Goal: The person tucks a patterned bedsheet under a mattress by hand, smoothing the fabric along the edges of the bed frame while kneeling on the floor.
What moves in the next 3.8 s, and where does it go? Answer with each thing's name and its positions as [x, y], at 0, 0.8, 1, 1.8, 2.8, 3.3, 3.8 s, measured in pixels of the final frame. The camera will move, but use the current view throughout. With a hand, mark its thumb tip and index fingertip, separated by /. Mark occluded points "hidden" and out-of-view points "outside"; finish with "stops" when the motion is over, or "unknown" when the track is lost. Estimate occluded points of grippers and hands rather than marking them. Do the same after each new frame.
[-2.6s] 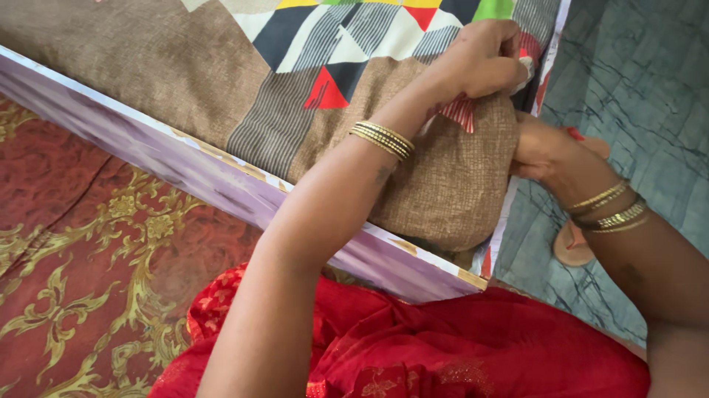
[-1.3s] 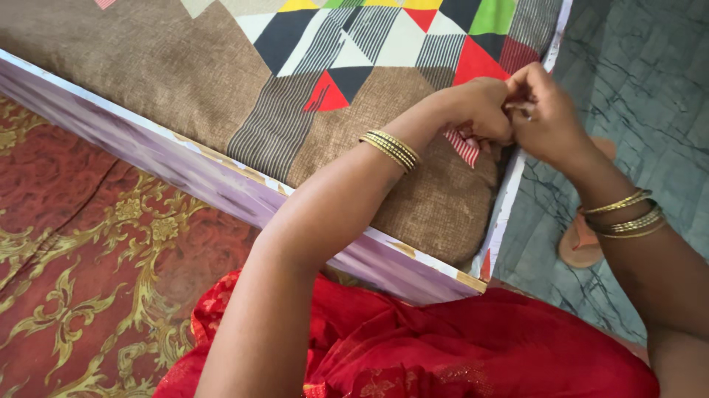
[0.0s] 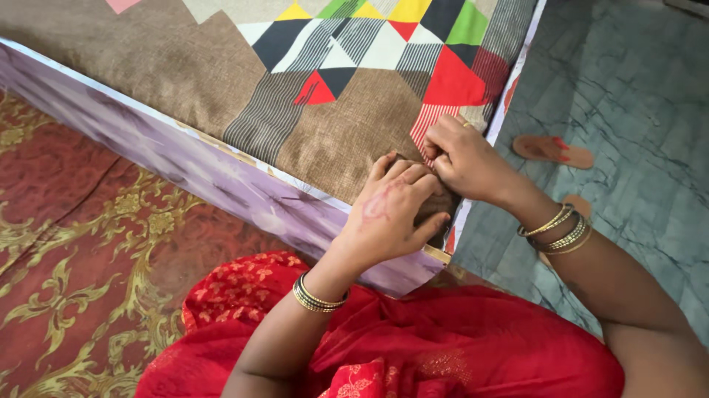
brown geometric patterned bedsheet: [316, 75] [315, 75] [312, 77] [315, 86] [327, 94] [323, 91] [332, 91]
left hand: [445, 219]/[436, 193] [324, 137]/[312, 117] [325, 138]/[310, 132] [323, 137]/[305, 131] [298, 165]/[305, 124] [229, 123]/[232, 102] [221, 119]/[224, 97]
right hand: [441, 155]/[438, 151] [399, 208]/[404, 192] [397, 215]/[402, 201] [332, 183]/[334, 152] [317, 163]/[313, 125] [294, 178]/[297, 134] [287, 141]/[280, 122]

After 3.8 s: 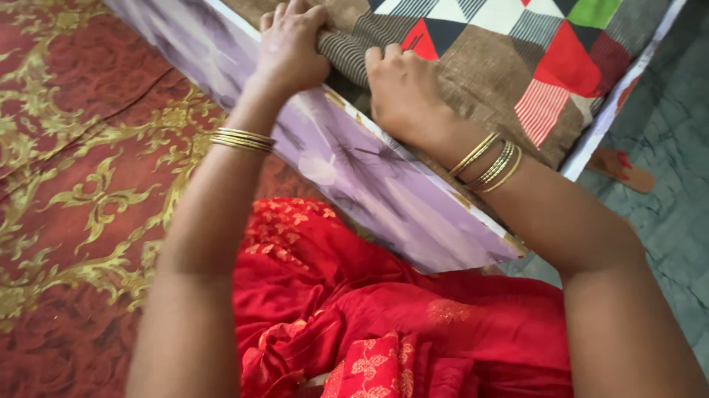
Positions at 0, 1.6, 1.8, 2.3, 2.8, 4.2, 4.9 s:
brown geometric patterned bedsheet: [443, 46] [429, 32] [422, 30] [418, 26] [415, 24] [427, 28] [447, 35]
left hand: [316, 51]/[325, 27] outside outside [234, 14]/outside [298, 34]/[304, 14] [315, 56]/[292, 23] [368, 75]/[362, 48]
right hand: [381, 89]/[380, 68] [341, 74]/[321, 51] [329, 76]/[313, 56] [313, 58]/[282, 36] [312, 62]/[305, 43] [375, 86]/[350, 68] [377, 75]/[351, 55]

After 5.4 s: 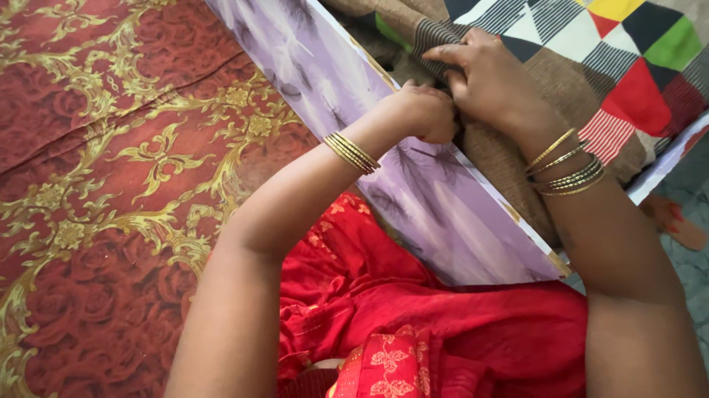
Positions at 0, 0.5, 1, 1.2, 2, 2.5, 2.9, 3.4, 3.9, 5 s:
brown geometric patterned bedsheet: [526, 50] [534, 41] [529, 41] [528, 42] [516, 55] [518, 50] [528, 46] [512, 36] [557, 31] [524, 49]
left hand: [441, 131]/[443, 123] [437, 119]/[427, 107] [385, 50]/[392, 38] [382, 55]/[387, 53] [416, 49]/[422, 47] [500, 121]/[478, 112] [506, 114]/[487, 99] [581, 117]/[584, 95] [595, 127]/[646, 132] [637, 127]/[638, 119]
right hand: [451, 78]/[428, 57] [452, 84]/[428, 65] [438, 102]/[413, 76] [450, 99]/[434, 40] [537, 140]/[542, 130] [522, 198]/[527, 173] [561, 225]/[559, 182] [562, 221]/[561, 189] [583, 194]/[583, 183] [576, 174]/[575, 149]

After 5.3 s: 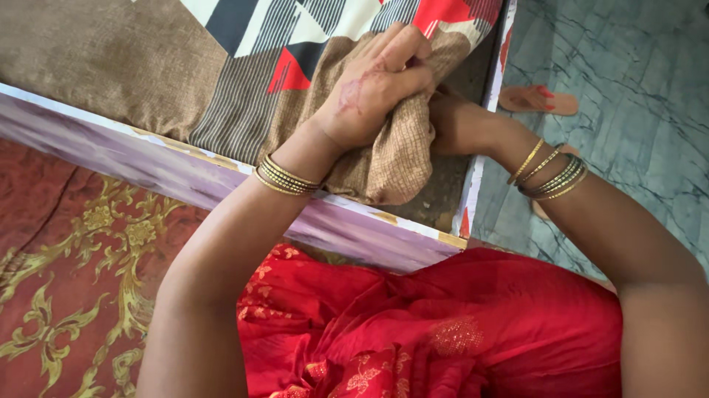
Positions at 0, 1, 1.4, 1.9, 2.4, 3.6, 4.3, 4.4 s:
left hand: [419, 104]/[423, 90] [425, 102]/[427, 92] [416, 123]/[452, 104] [414, 113]/[420, 87] [400, 95]/[402, 71] [396, 97]/[396, 74] stops
right hand: [417, 148]/[396, 118] [427, 147]/[423, 126] [462, 75]/[463, 58] [437, 117]/[438, 98] [418, 171]/[420, 160] [400, 200]/[391, 179] [384, 189]/[383, 179] [397, 199]/[383, 178]

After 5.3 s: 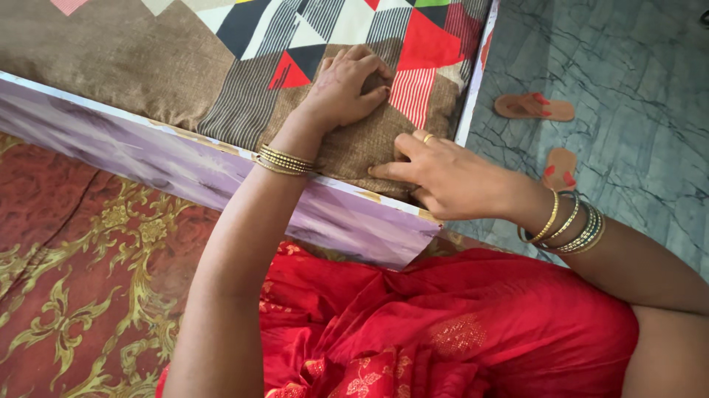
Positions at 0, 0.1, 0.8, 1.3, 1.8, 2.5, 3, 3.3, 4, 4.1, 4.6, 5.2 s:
brown geometric patterned bedsheet: [286, 66] [287, 67] [291, 64] [281, 74] [273, 78] [274, 73] [274, 65] [276, 72] [273, 70] [275, 70] stops
left hand: [385, 95]/[384, 74] [384, 95]/[385, 75] [308, 119]/[292, 82] [293, 119]/[274, 91] [285, 117]/[269, 92] [253, 136]/[254, 132] [251, 142]/[250, 141] [255, 144]/[251, 141] [259, 152]/[259, 147] [259, 151]/[259, 144] [262, 149]/[263, 135] [262, 143]/[259, 150]
right hand: [420, 189]/[372, 170] [419, 189]/[371, 171] [420, 189]/[370, 173] [374, 178]/[357, 159] [320, 169]/[324, 143] [325, 178]/[329, 143] [269, 152]/[252, 123] [273, 149]/[255, 124] [271, 128]/[263, 108] [272, 131]/[265, 108] [274, 144]/[252, 99] [270, 138]/[245, 97]

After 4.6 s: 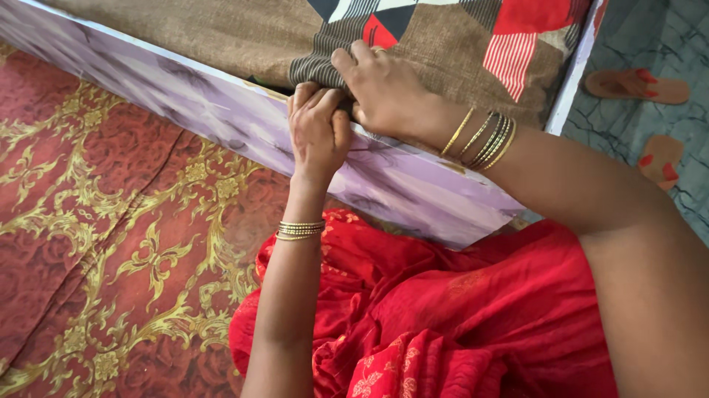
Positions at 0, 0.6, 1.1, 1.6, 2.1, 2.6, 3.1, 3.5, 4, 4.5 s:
brown geometric patterned bedsheet: [366, 31] [368, 33] [365, 16] [365, 20] [356, 14] [357, 24] [359, 28] [362, 34] [361, 28] [359, 19]
left hand: [345, 109]/[346, 96] [344, 105]/[339, 112] [341, 111]/[339, 107] [340, 110]/[340, 106] [290, 83]/[288, 79] [305, 94]/[290, 87] [292, 90]/[288, 61] [306, 71]/[282, 39] [306, 65]/[282, 38] [290, 80]/[287, 82]
right hand: [355, 107]/[339, 59] [352, 100]/[333, 58] [353, 106]/[336, 52] [355, 99]/[334, 58] [345, 81]/[338, 52] [344, 100]/[333, 61] [346, 101]/[333, 63] [344, 99]/[331, 64] [347, 86]/[335, 58] [339, 87]/[328, 58]

